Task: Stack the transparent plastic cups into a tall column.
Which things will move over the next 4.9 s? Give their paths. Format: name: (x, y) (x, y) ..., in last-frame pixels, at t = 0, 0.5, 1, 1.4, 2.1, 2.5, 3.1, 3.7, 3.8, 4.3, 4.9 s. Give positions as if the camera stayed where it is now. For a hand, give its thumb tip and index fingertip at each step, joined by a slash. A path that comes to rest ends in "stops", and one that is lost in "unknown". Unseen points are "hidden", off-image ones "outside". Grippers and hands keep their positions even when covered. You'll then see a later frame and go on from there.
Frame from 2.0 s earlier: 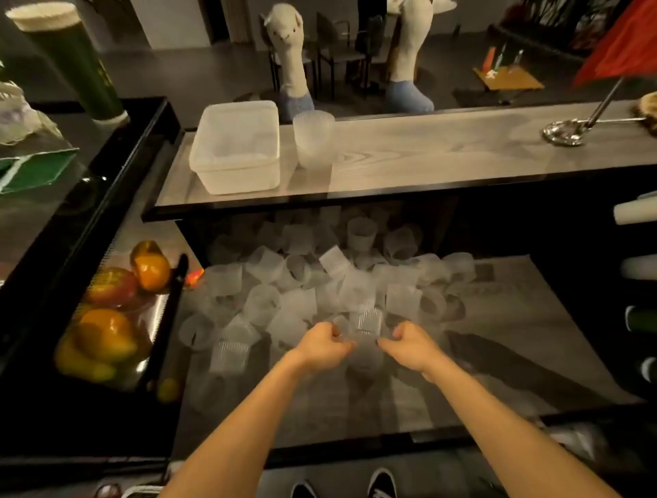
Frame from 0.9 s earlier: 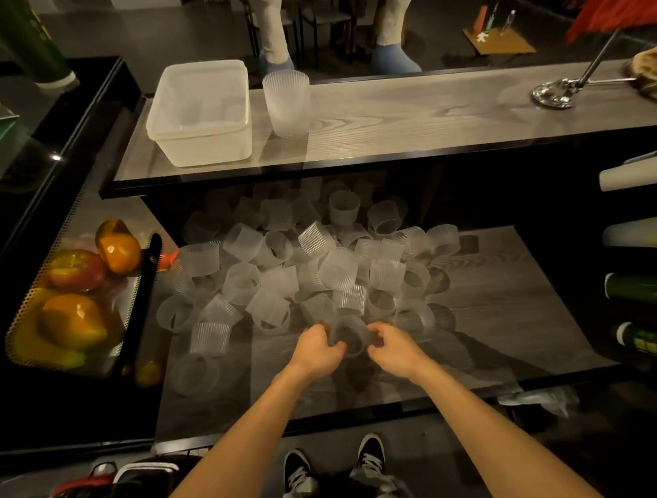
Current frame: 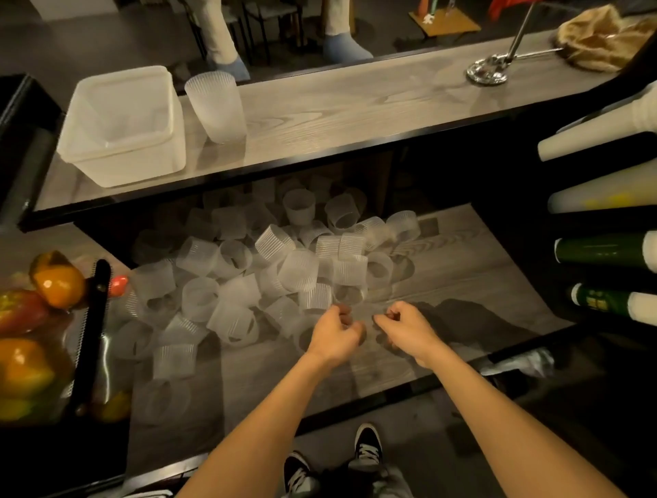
ribbed clear plastic cup: (370, 318) (311, 329) hidden hidden hidden hidden hidden hidden hidden hidden hidden
ribbed clear plastic cup: (283, 314) (283, 314) (281, 317) (274, 330) (297, 330) (312, 342) (318, 356) hidden hidden hidden hidden
ribbed clear plastic cup: (298, 270) (298, 270) (298, 270) (298, 270) (298, 270) (298, 270) (298, 270) (300, 270) (300, 270) (312, 303) (317, 344)
left hand: (360, 320)/(349, 308) (289, 324)/(293, 316) (281, 342)/(281, 335) (273, 335)/(278, 336) (281, 336)/(281, 336) (295, 343)/(293, 343) (301, 359)/(299, 357) (295, 297)/(279, 263) (296, 293)/(284, 271) (289, 289)/(296, 281) (295, 330)/(291, 316)
right hand: (376, 316)/(386, 323) (322, 328)/(330, 332) (303, 326)/(287, 309) (294, 338)/(281, 305) (309, 340)/(316, 326) (330, 351)/(335, 343) (338, 361)/(341, 353) (313, 291)/(314, 256) (309, 291)/(312, 254) (329, 296)/(329, 294) (328, 319)/(335, 318)

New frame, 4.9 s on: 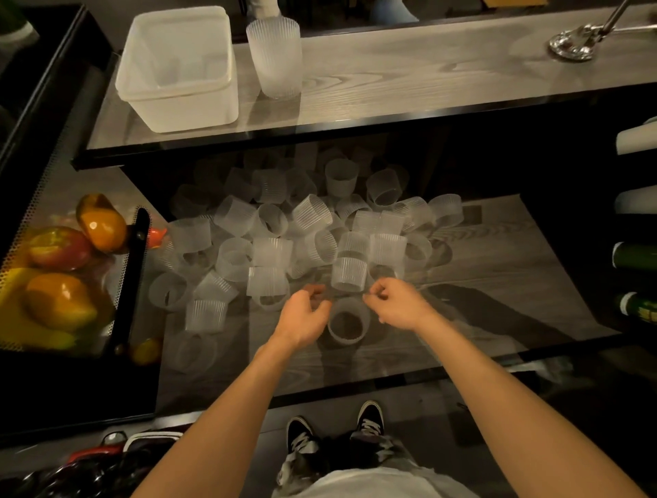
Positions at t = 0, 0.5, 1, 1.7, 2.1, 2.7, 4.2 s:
ribbed clear plastic cup: (349, 273) (350, 276) (353, 271) (348, 307) (346, 309) hidden hidden
ribbed clear plastic cup: (317, 247) (317, 247) (317, 247) (317, 247) (317, 247) (317, 251) (336, 316)
left hand: (328, 301)/(324, 287) (346, 282)/(337, 274) (344, 267)/(329, 259) (339, 323)/(336, 278) (318, 288)/(310, 281) (323, 269)/(308, 258) (333, 310)/(321, 297)
right hand: (363, 295)/(369, 295) (363, 281)/(362, 267) (359, 264)/(369, 253) (365, 330)/(355, 277) (352, 280)/(337, 241) (348, 264)/(338, 238) (357, 309)/(357, 305)

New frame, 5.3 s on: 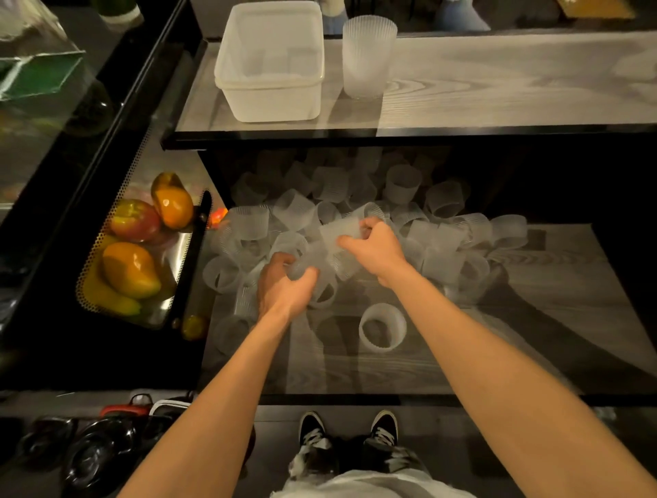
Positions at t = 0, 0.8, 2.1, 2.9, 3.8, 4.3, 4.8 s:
ribbed clear plastic cup: (341, 235) (361, 274) hidden hidden hidden hidden hidden
ribbed clear plastic cup: (310, 269) (344, 276) hidden hidden hidden hidden hidden
ribbed clear plastic cup: (320, 293) hidden (317, 288) (388, 312) (376, 313) stops
ribbed clear plastic cup: (247, 302) (247, 302) (247, 302) (247, 302) (247, 302) (257, 300) (279, 317)
left hand: (313, 268)/(295, 260) (358, 261)/(338, 245) (316, 294)/(309, 287) (376, 296)/(374, 298) (347, 289)/(347, 288) (265, 315)/(231, 291) (282, 340)/(270, 303)
right hand: (338, 239)/(358, 225) (361, 301)/(349, 255) (343, 297)/(339, 290) (409, 306)/(402, 297) (386, 284)/(391, 286) (273, 310)/(279, 307) (281, 304)/(293, 308)

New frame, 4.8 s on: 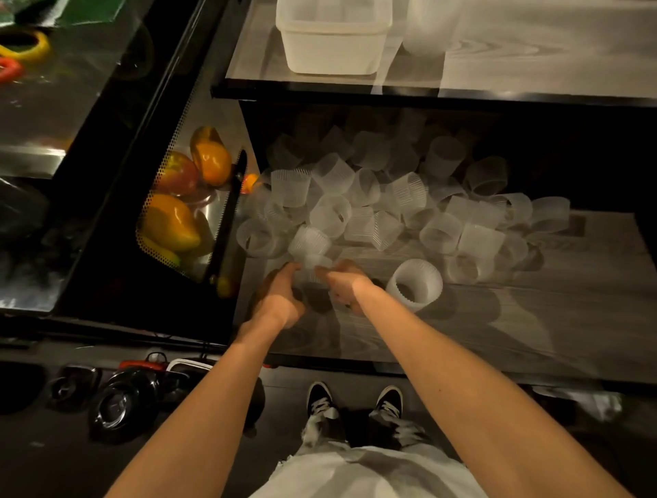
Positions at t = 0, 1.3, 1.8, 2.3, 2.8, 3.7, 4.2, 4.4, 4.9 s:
ribbed clear plastic cup: (311, 282) (322, 288) (329, 299) (329, 299) (352, 288) (408, 263) hidden hidden hidden
ribbed clear plastic cup: hidden (322, 296) (329, 302) (329, 302) (352, 294) (406, 274) hidden hidden hidden
ribbed clear plastic cup: (309, 245) (309, 245) (309, 245) (311, 255) (332, 285) (412, 244) (421, 277) (419, 281) hidden
left hand: (316, 304)/(302, 269) (305, 285)/(311, 281) (302, 278)/(292, 275) (304, 253)/(293, 249) (327, 307)/(313, 273) (404, 256)/(394, 228) (411, 289)/(414, 247) (423, 252)/(423, 232) (471, 242)/(466, 230)
right hand: (316, 269)/(325, 275) (315, 297)/(327, 280) (340, 310)/(340, 271) (324, 250)/(333, 244) (341, 304)/(344, 259) (404, 268)/(415, 224) (447, 297)/(436, 242) (475, 268)/(471, 248) (510, 258)/(510, 233)

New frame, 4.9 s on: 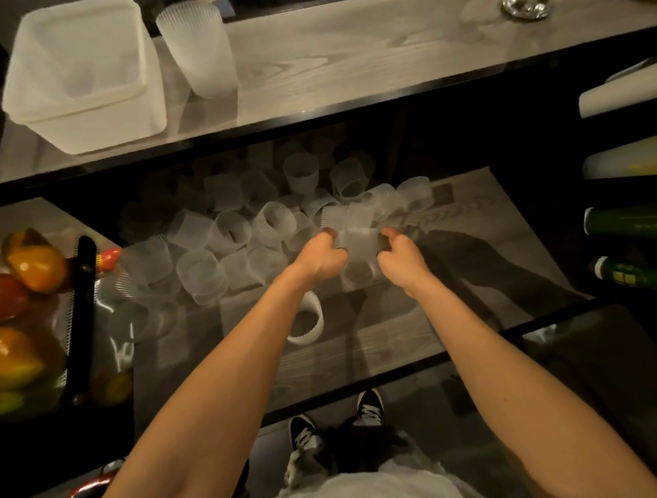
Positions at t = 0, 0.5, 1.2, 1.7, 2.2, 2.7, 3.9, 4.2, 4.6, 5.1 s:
ribbed clear plastic cup: (358, 244) (363, 249) (368, 273) (370, 271) (370, 271) hidden hidden hidden hidden hidden
ribbed clear plastic cup: (388, 242) (388, 242) (388, 242) (387, 239) (384, 232) (373, 263) (371, 270) hidden hidden hidden
ribbed clear plastic cup: (360, 216) (360, 216) (360, 216) (360, 216) (360, 216) (360, 216) (371, 241) (372, 266) (365, 270) hidden
left hand: (339, 255)/(336, 242) (349, 248)/(346, 243) (362, 266)/(350, 258) (376, 246)/(372, 248) (371, 226)/(363, 223) (358, 277)/(358, 244) (352, 244)/(362, 233) (350, 254)/(360, 246) (353, 253)/(357, 243) (327, 256)/(312, 245)
right hand: (381, 256)/(377, 231) (379, 253)/(379, 239) (386, 274)/(390, 260) (400, 240)/(409, 223) (396, 222)/(401, 229) (391, 282)/(388, 243) (389, 242)/(383, 238) (391, 260)/(382, 252) (390, 253)/(382, 248) (352, 258)/(344, 248)

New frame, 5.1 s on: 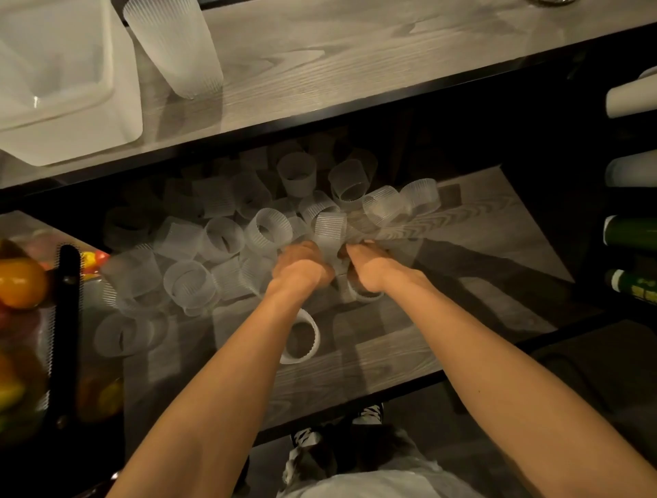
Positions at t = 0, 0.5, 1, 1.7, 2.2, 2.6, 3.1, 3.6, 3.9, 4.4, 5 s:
ribbed clear plastic cup: (364, 286) (364, 286) (364, 286) (364, 286) (364, 286) (364, 286) (365, 286) (325, 292) (290, 336) (287, 348) hidden
ribbed clear plastic cup: (330, 230) (343, 241) (367, 272) hidden hidden hidden hidden hidden hidden hidden hidden
ribbed clear plastic cup: hidden hidden hidden (325, 248) (356, 242) (365, 271) (365, 279) (324, 248) (292, 286) (288, 305) (304, 317)
left hand: (324, 268)/(308, 254) (323, 238)/(325, 237) (345, 265)/(351, 261) (331, 262)/(330, 260) (340, 232)/(339, 226) (350, 261)/(354, 253) (358, 267)/(351, 263) (315, 250)/(309, 234) (276, 296)/(272, 275) (271, 340)/(267, 297) (256, 262)/(245, 245)
right hand: (350, 269)/(342, 257) (360, 240)/(353, 228) (394, 264)/(385, 256) (348, 250)/(333, 227) (368, 221)/(362, 214) (387, 255)/(379, 255) (383, 262)/(379, 264) (324, 272)/(334, 232) (290, 314)/(300, 271) (298, 352)/(292, 289) (326, 279)/(310, 253)

